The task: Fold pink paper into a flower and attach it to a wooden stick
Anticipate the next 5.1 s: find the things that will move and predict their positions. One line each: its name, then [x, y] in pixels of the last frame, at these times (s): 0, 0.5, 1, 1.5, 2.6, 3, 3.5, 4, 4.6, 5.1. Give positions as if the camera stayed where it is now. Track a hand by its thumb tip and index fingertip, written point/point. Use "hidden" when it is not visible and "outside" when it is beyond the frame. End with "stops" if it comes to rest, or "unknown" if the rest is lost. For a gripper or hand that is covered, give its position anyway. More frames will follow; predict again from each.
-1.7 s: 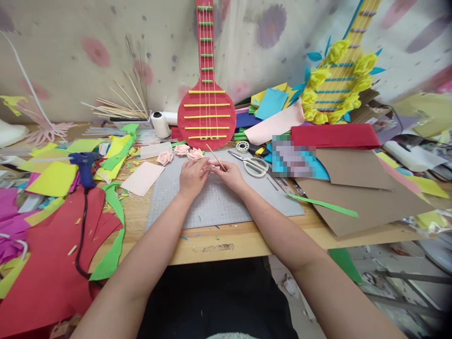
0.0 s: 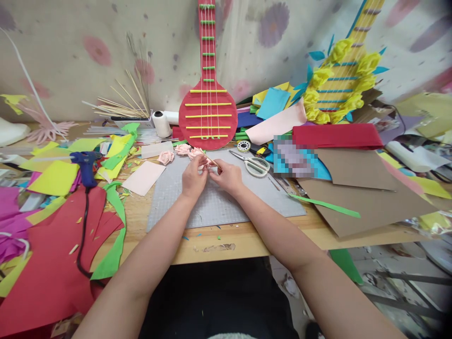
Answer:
thin wooden stick: [211, 161] [211, 162] [213, 161] [214, 161] [215, 163] [212, 162] [213, 164] [224, 152] stops
left hand: [205, 167]/[206, 156] [207, 167]/[208, 160] [207, 169]/[210, 160] [206, 168]/[210, 161] [205, 172]/[209, 163] [205, 167]/[204, 162] [204, 167]/[203, 161] [202, 165]/[202, 160] [208, 169]/[209, 166] [207, 169]/[209, 169]
right hand: [210, 170]/[210, 165] [213, 169]/[211, 166] [215, 168]/[213, 166] [216, 169]/[213, 166] [213, 171]/[211, 173] [208, 172]/[211, 171] [210, 172]/[213, 172] [214, 167]/[217, 163] stops

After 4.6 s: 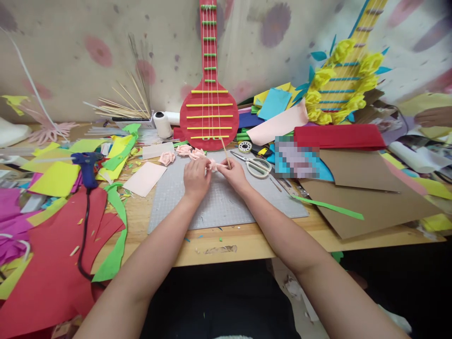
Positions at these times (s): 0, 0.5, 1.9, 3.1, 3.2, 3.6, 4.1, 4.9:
pink folded paper flower: [213, 166] [212, 164] [211, 164] [206, 160] [203, 161] [207, 163] [211, 165] [209, 160]
thin wooden stick: [225, 153] [226, 153] [225, 155] [212, 166] [210, 168] [220, 154] [219, 156] [217, 157]
left hand: [209, 169]/[210, 167] [208, 170]/[210, 170] [208, 171]/[207, 168] [206, 167]/[200, 167] [205, 166]/[199, 167] [204, 165]/[199, 165] [208, 168]/[203, 165] [208, 166]/[204, 167]
right hand: [217, 165]/[221, 167] [215, 165]/[220, 167] [214, 168]/[220, 171] [211, 175]/[207, 167] [211, 176]/[205, 167] [211, 168]/[215, 163] stops

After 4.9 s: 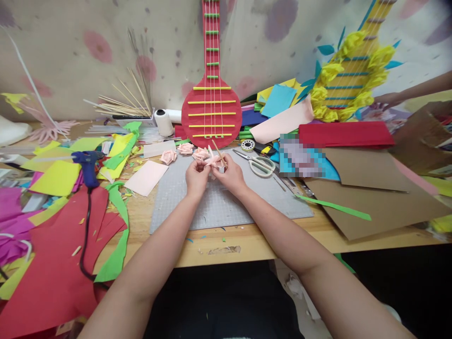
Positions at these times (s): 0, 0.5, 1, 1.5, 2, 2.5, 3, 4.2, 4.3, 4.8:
pink folded paper flower: [212, 159] [214, 159] [207, 157] [206, 162] [205, 162] [212, 157] [210, 157] [211, 165] [213, 166] [222, 166]
thin wooden stick: [220, 155] [218, 154] [216, 171] [217, 169] [215, 172] hidden hidden [206, 185] [209, 185] [204, 187]
left hand: [211, 165]/[207, 165] [210, 163]/[208, 165] [204, 164]/[203, 162] [209, 165]/[210, 163] [209, 165]/[208, 164] [211, 164]/[208, 163] [210, 163]/[206, 162] [210, 161]/[207, 156] [211, 163]/[209, 158] [215, 167]/[217, 162]
right hand: [213, 167]/[215, 162] [212, 164]/[221, 155] [211, 171]/[212, 172] [216, 168]/[217, 178] [214, 169]/[216, 181] [213, 165]/[214, 161] [212, 164]/[214, 162] [210, 156]/[211, 155] [212, 159]/[214, 158] [219, 162]/[222, 161]

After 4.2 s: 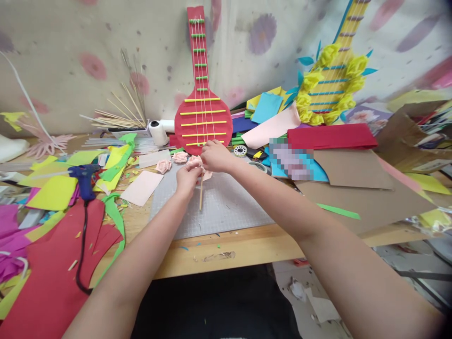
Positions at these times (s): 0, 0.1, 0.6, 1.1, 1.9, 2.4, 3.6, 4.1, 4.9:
pink folded paper flower: [205, 172] [207, 174] [215, 173] [213, 176] [213, 184] hidden [209, 163] [206, 162] [210, 163]
thin wooden stick: [201, 192] [204, 193] [199, 195] [189, 190] hidden hidden hidden hidden hidden
left hand: [204, 169]/[201, 164] [205, 171]/[203, 166] [208, 175]/[211, 169] [204, 176]/[207, 165] [208, 179]/[208, 167] unknown
right hand: [203, 164]/[205, 163] [205, 167]/[208, 165] [212, 170]/[216, 168] [210, 173]/[208, 167] [214, 174]/[213, 172] [229, 164]/[231, 164] [216, 182]/[217, 172] [216, 177]/[222, 181] [221, 176]/[225, 175]

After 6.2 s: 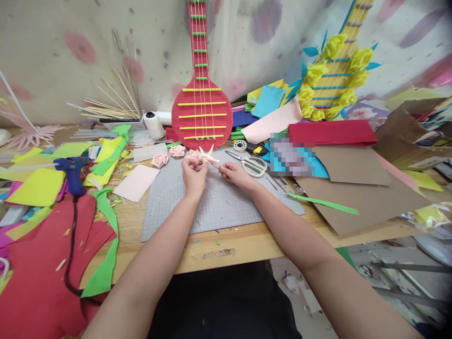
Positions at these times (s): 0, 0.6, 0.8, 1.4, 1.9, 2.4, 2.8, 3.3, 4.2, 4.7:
left hand: [208, 163]/[195, 163] [207, 164]/[196, 163] [208, 162]/[199, 162] [203, 164]/[198, 160] [202, 163]/[199, 161] [202, 164]/[200, 162] [206, 163]/[206, 163] [207, 160]/[208, 160] [213, 164]/[214, 165] [215, 165]/[216, 163]
right hand: [217, 167]/[220, 173] [217, 166]/[220, 173] [216, 166]/[220, 173] [215, 168]/[222, 172] [217, 166]/[220, 175] [217, 168]/[221, 174] [215, 169]/[222, 172] [215, 168]/[219, 170] [220, 163]/[222, 165] [221, 165]/[223, 163]

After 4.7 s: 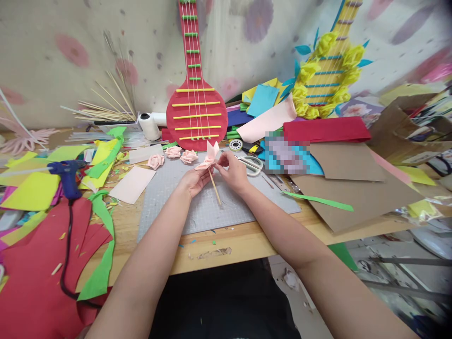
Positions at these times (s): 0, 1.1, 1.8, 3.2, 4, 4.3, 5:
pink folded paper flower: [210, 158] [209, 157] [204, 155] [204, 157] [204, 157] [205, 158] [192, 156]
left hand: [210, 165]/[211, 163] [205, 162]/[203, 160] [202, 162]/[196, 163] [200, 163]/[201, 162] [200, 165]/[201, 163] [199, 165]/[202, 164] [188, 162]/[189, 160]
right hand: [216, 165]/[218, 163] [213, 168]/[219, 164] [205, 178]/[211, 177] [209, 173]/[212, 175] [212, 171]/[212, 177] [211, 171]/[211, 177] [217, 178]/[223, 177]

